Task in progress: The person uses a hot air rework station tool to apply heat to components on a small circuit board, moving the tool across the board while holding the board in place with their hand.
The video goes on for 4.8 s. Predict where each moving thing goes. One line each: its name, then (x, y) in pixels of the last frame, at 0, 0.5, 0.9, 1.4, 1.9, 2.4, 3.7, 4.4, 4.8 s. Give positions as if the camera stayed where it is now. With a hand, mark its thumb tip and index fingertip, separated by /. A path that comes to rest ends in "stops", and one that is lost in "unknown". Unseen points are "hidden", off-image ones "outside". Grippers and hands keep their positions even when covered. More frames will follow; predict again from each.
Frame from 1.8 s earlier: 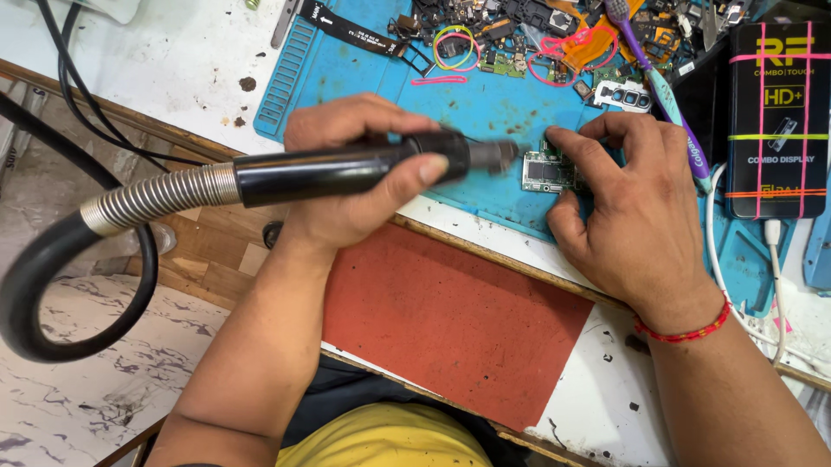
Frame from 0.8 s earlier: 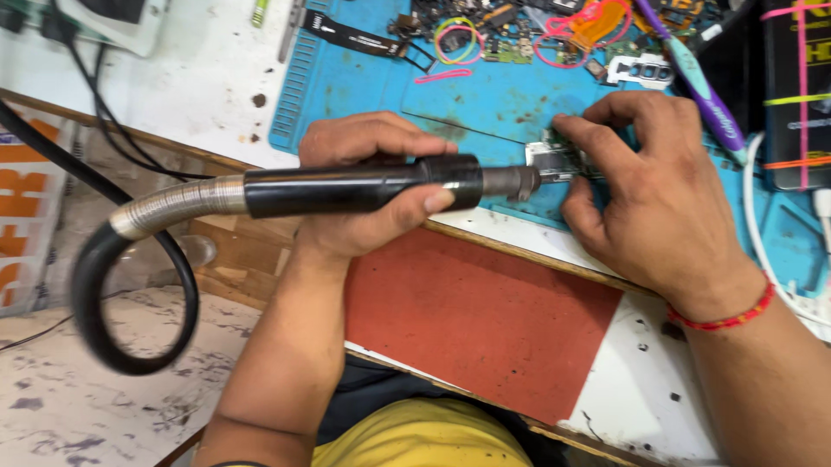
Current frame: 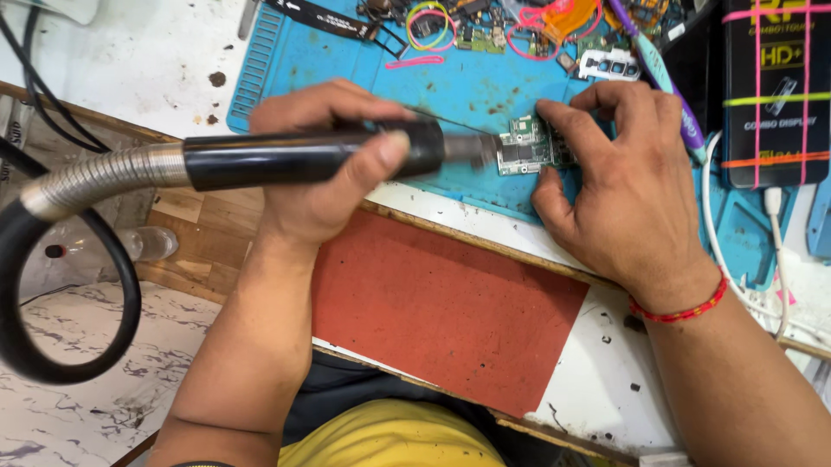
black hot air gun with hose: (305, 157) (294, 145) (308, 148) (301, 147) (313, 145) (311, 144) (301, 135) (314, 140) (297, 144)
left hand: (401, 149)/(396, 124) (372, 127)/(380, 108) (378, 137)/(383, 118) (378, 128)/(384, 115) (393, 139)/(393, 117) (396, 144)/(399, 120) (374, 122)/(371, 97) (387, 136)/(387, 116) (371, 126)/(369, 101)
right hand: (551, 175)/(546, 112) (547, 177)/(547, 116) (551, 180)/(559, 114) (551, 184)/(554, 121) (532, 173)/(534, 108) (542, 181)/(532, 121) stops

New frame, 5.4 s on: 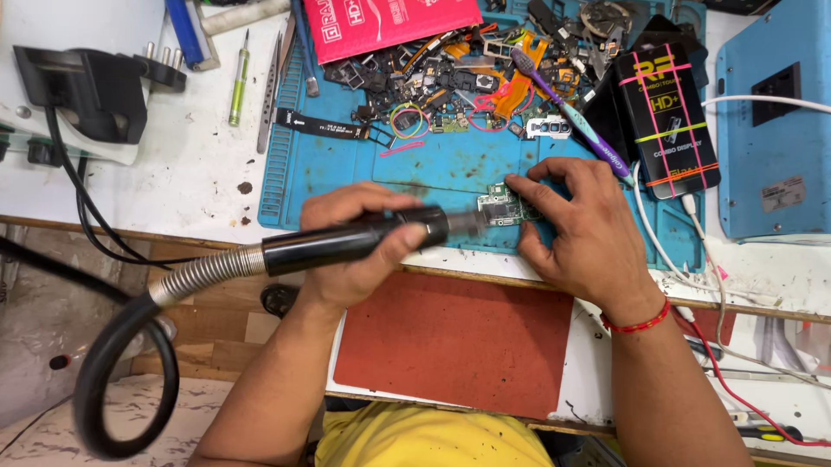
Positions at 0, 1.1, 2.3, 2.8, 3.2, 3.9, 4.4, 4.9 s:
black hot air gun with hose: (353, 241) (428, 98) (362, 108) (380, 141) (375, 124) (374, 131) (378, 117) (377, 113)
left hand: (420, 236)/(407, 205) (502, 106)/(473, 111) (442, 119)/(437, 113) (462, 169)/(456, 147) (467, 144)/(461, 124) (461, 160)/(455, 140) (476, 139)/(463, 124) (471, 135)/(460, 118)
right hand: (532, 225)/(511, 181) (517, 233)/(528, 188) (526, 234)/(531, 184) (525, 232)/(532, 179) (521, 237)/(526, 186) (523, 234)/(526, 183) stops

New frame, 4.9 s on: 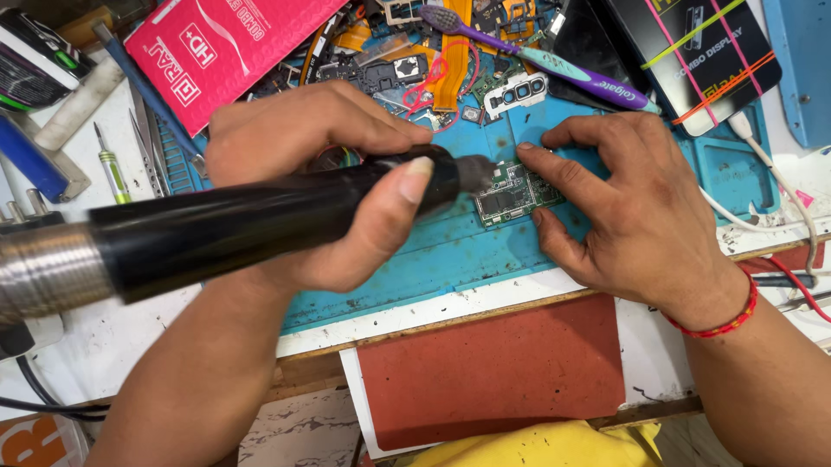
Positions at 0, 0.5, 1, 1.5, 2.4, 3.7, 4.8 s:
black hot air gun with hose: (279, 221) (290, 243) (294, 232) (278, 219) (300, 209) (259, 225) (274, 184)
left hand: (429, 183)/(404, 158) (440, 201)/(412, 172) (444, 202)/(409, 172) (424, 179)/(399, 159) (443, 197)/(416, 175) (404, 189)/(387, 185) (414, 152)/(415, 168)

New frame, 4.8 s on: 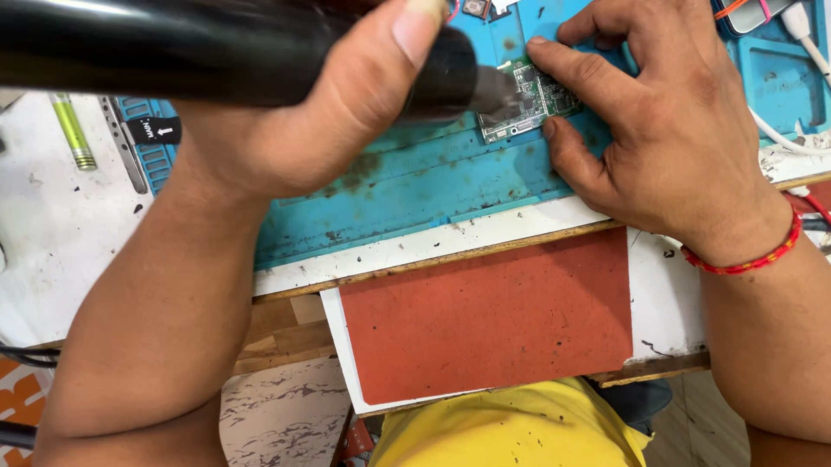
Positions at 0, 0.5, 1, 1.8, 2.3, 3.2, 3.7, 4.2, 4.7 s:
black hot air gun with hose: (227, 54) (211, 55) (210, 81) (229, 132) (240, 124) (218, 94) (237, 95) (219, 63) (268, 66)
left hand: (405, 27)/(406, 51) (399, 16)/(397, 32) (396, 41)/(387, 49) (400, 87)/(384, 85) (401, 100)/(381, 86) (405, 116)/(374, 98) (418, 122)/(393, 103) (403, 73)/(387, 74) (445, 86)/(417, 70)
right hand: (564, 120)/(549, 62) (562, 132)/(544, 59) (562, 138)/(540, 68) (566, 129)/(540, 64) (556, 158)/(539, 85) (555, 145)/(543, 68) (549, 145)/(536, 71) (557, 138)/(544, 62) (562, 147)/(560, 62)

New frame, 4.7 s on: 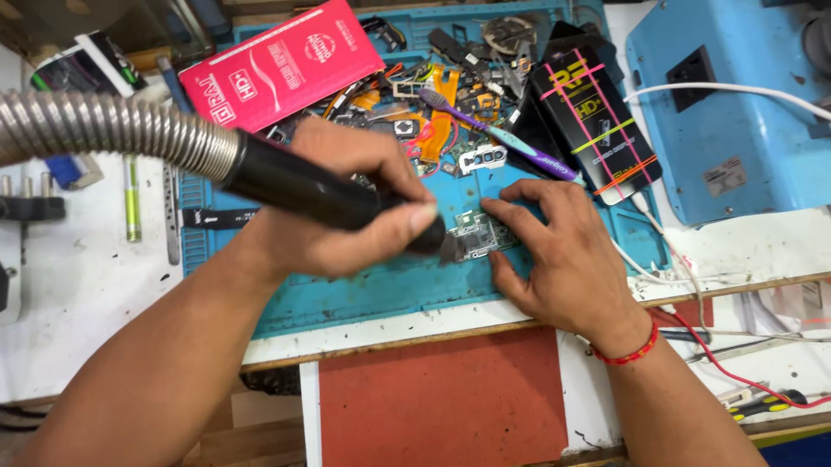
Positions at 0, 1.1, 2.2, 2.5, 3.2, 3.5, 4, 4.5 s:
black hot air gun with hose: (327, 198) (311, 177) (316, 182) (318, 190) (329, 187) (302, 191) (313, 194) (305, 179)
left hand: (427, 217)/(409, 207) (417, 179)/(396, 180) (421, 195)/(402, 186) (423, 197)/(400, 190) (422, 192)/(401, 185) (411, 194)/(395, 190) (416, 200)/(402, 194) (418, 192)/(392, 188)

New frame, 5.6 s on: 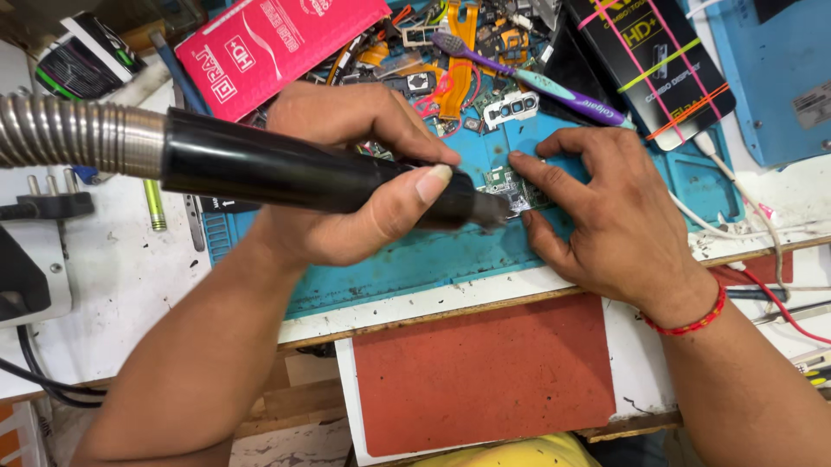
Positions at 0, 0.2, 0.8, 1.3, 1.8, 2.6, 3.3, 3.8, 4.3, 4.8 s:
black hot air gun with hose: (312, 176) (343, 177) (351, 161) (334, 160) (314, 174) (295, 139) (306, 127) (327, 159) (315, 169) (302, 154)
left hand: (433, 166)/(420, 156) (456, 183)/(440, 163) (445, 160)/(425, 159) (429, 171)/(417, 161) (428, 167)/(416, 146) (428, 133)/(412, 134) (424, 125)/(414, 123) (450, 163)/(418, 141) (438, 163)/(420, 153) (439, 158)/(420, 144)

